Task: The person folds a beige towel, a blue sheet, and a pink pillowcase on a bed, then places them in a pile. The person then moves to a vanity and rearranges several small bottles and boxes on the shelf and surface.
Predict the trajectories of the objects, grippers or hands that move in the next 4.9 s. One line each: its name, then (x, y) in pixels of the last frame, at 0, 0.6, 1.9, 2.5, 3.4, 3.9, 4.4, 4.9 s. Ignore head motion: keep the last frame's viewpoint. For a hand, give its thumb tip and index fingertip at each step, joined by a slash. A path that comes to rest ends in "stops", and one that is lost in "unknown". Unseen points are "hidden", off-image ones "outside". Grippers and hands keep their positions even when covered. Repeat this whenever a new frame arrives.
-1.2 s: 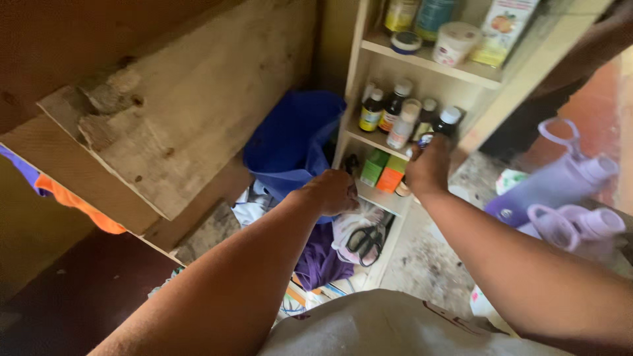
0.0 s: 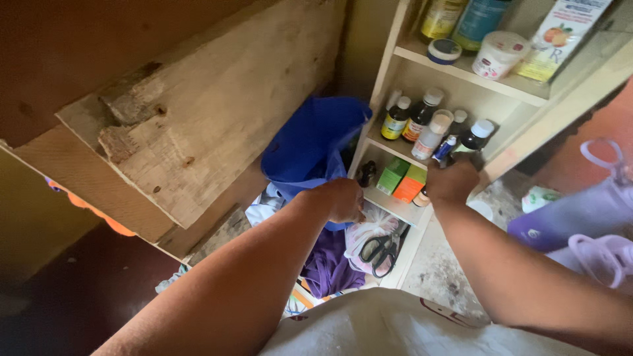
small clear bottle with white cap: hidden hidden hidden hidden outside (567, 307) (444, 203) (436, 197)
left hand: (360, 222)/(358, 209) (404, 292)/(399, 280) outside outside (555, 347)/(547, 313) (549, 344)/(529, 306) (446, 230)/(423, 207) (438, 216)/(422, 203)
right hand: (433, 158)/(445, 158) (416, 248)/(430, 245) (596, 353)/(612, 318) outside/(593, 327) outside (605, 354)/(610, 292) (525, 300)/(534, 269) (517, 290)/(529, 278)

